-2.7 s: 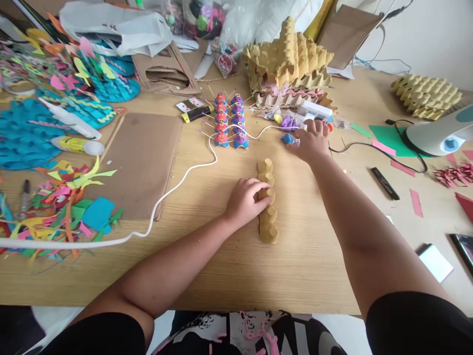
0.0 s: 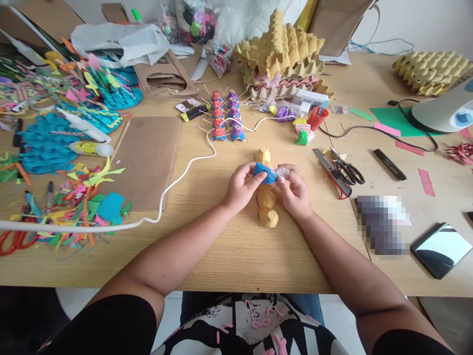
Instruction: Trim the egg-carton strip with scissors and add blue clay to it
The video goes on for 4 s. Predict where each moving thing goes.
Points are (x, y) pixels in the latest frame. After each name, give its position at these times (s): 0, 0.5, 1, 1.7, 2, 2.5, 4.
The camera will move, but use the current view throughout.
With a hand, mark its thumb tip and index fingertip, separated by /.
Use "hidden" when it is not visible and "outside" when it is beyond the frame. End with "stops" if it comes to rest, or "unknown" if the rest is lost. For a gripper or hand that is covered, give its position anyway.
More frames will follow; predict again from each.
small plastic bag of blue clay: (268, 174) (278, 167) (277, 167) (275, 168) stops
left hand: (266, 171)/(261, 170) (274, 183)/(273, 178) (270, 178)/(272, 173) (268, 176)/(268, 179) (267, 176)/(267, 178) (271, 179)/(267, 180) (268, 181)/(269, 185)
right hand: (280, 176)/(276, 183) (276, 177)/(276, 184) (271, 179)/(272, 183) (267, 180)/(267, 183) (267, 182)/(268, 185) (267, 182)/(267, 186) (271, 183)/(271, 188)

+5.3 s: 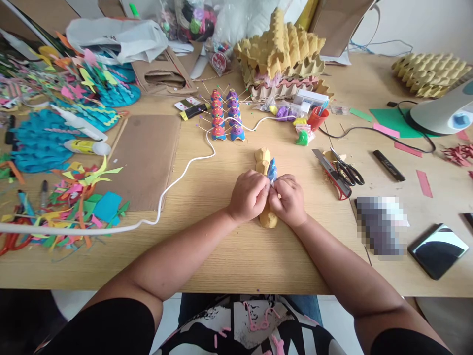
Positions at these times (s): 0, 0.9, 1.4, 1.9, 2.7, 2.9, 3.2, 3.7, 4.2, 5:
small plastic bag of blue clay: (272, 171) (268, 170) (269, 184) (269, 173) (271, 169) (273, 168) (273, 169) (273, 169) (272, 172) (272, 174)
left hand: (267, 184)/(266, 194) (259, 176)/(256, 187) (258, 174)/(254, 186) (261, 167)/(256, 168) (263, 168)/(265, 167) (267, 163)/(268, 163) (268, 171)/(270, 164) (271, 172)/(271, 164) (270, 172)/(271, 168) (272, 173)/(272, 170)
right hand: (271, 188)/(277, 198) (272, 190)/(273, 191) (258, 194)/(262, 175) (263, 181)/(264, 166) (270, 174)/(266, 169) (270, 172)/(267, 168) (271, 173)/(266, 164) (275, 173)/(272, 174) (273, 175)/(274, 179) (270, 177)/(274, 181)

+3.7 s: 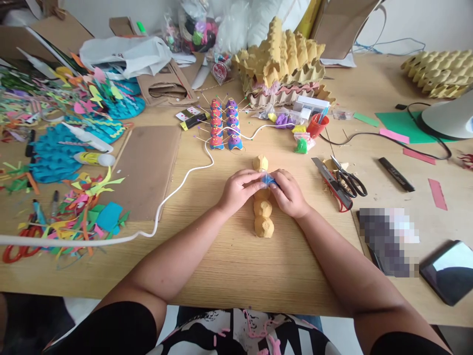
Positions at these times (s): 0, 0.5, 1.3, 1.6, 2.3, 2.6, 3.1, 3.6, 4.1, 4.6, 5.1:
small plastic bag of blue clay: (268, 180) (267, 183) (265, 186) (267, 185) (275, 174) (273, 178) (272, 183) (271, 184) (272, 186) (275, 181) (272, 185)
small piece of blue clay: hidden hidden hidden hidden (257, 177) (265, 183) (261, 180) (261, 184) (250, 176) (251, 175) (266, 187)
left hand: (265, 183)/(266, 175) (265, 183)/(266, 179) (266, 185)/(267, 182) (264, 182)/(264, 180) (257, 178)/(259, 168) (267, 185)/(266, 176) (261, 179)/(261, 185) (262, 185)/(271, 176) (247, 174)/(262, 172) (248, 170)/(258, 172) (266, 185)/(271, 184)
right hand: (269, 184)/(267, 185) (267, 186)/(269, 190) (265, 188)/(269, 193) (266, 185)/(266, 187) (274, 177)/(268, 170) (267, 181)/(266, 172) (264, 187)/(266, 171) (266, 185)/(264, 172) (267, 183)/(264, 178) (277, 172)/(275, 175) (277, 173)/(276, 178)

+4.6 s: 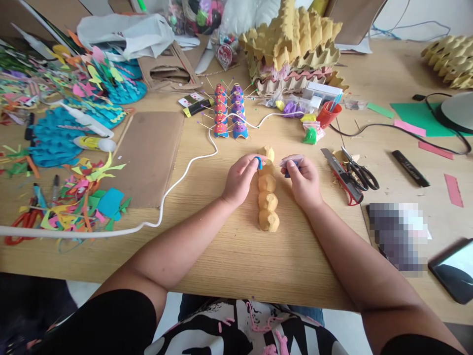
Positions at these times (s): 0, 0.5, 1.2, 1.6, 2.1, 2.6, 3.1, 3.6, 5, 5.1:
small plastic bag of blue clay: (289, 165) (286, 168) (291, 166) (298, 167) stops
small piece of blue clay: (259, 163) (274, 176) (266, 167) stops
red plastic cup with tools: (327, 114) (327, 114) (327, 114) (327, 114) (327, 114) (328, 115) (331, 133) (329, 138) stops
left hand: (256, 157)/(266, 160) (274, 173)/(279, 173) (268, 164)/(270, 162) (265, 162)/(266, 161) (264, 157)/(265, 160) (265, 157)/(270, 163) stops
right hand: (287, 160)/(283, 165) (287, 161)/(284, 167) (293, 155)/(287, 167) (293, 162)/(292, 163) (302, 151)/(303, 139) (335, 115)/(339, 117) (343, 139)/(339, 146) unknown

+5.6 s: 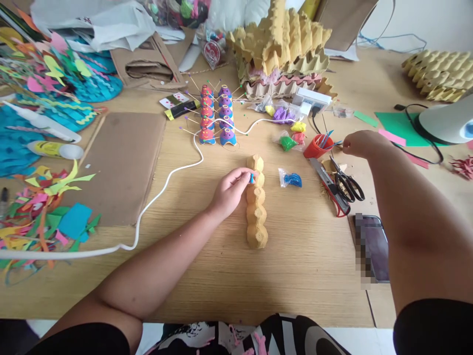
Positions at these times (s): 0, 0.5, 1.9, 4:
small piece of blue clay: (252, 178) (249, 182) (248, 187) (238, 183)
thin wooden stick: (339, 146) (361, 154) (269, 187) hidden
left hand: (253, 171)/(256, 176) (252, 175)/(252, 169) (263, 186)/(261, 189) (254, 172)/(258, 180)
right hand: (342, 151)/(345, 151) (364, 147)/(374, 152) (279, 182)/(283, 187) (342, 126)/(330, 130)

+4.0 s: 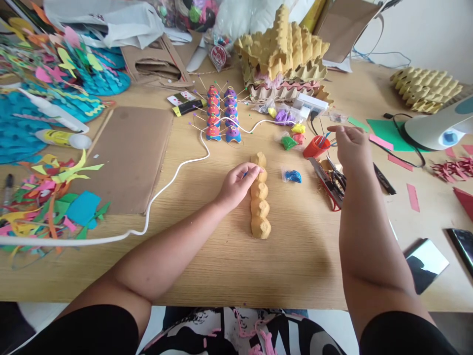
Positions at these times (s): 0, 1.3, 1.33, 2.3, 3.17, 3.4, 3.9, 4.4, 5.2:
small piece of blue clay: (245, 176) (269, 174) (268, 174) (266, 173) (263, 173) (263, 175) (265, 177) (263, 171) (265, 172)
left hand: (261, 165)/(263, 174) (259, 167)/(257, 163) (259, 168)/(258, 163) (264, 178)/(263, 166) (264, 175)/(263, 172) (265, 176)/(265, 173) (267, 179)/(263, 174) (264, 173)/(264, 171) (265, 172)/(265, 172)
right hand: (338, 129)/(327, 132) (270, 171)/(264, 172) (270, 171)/(264, 172) (269, 172)/(265, 172) (270, 173)/(264, 180) (269, 172)/(264, 179) (270, 172)/(267, 185) stops

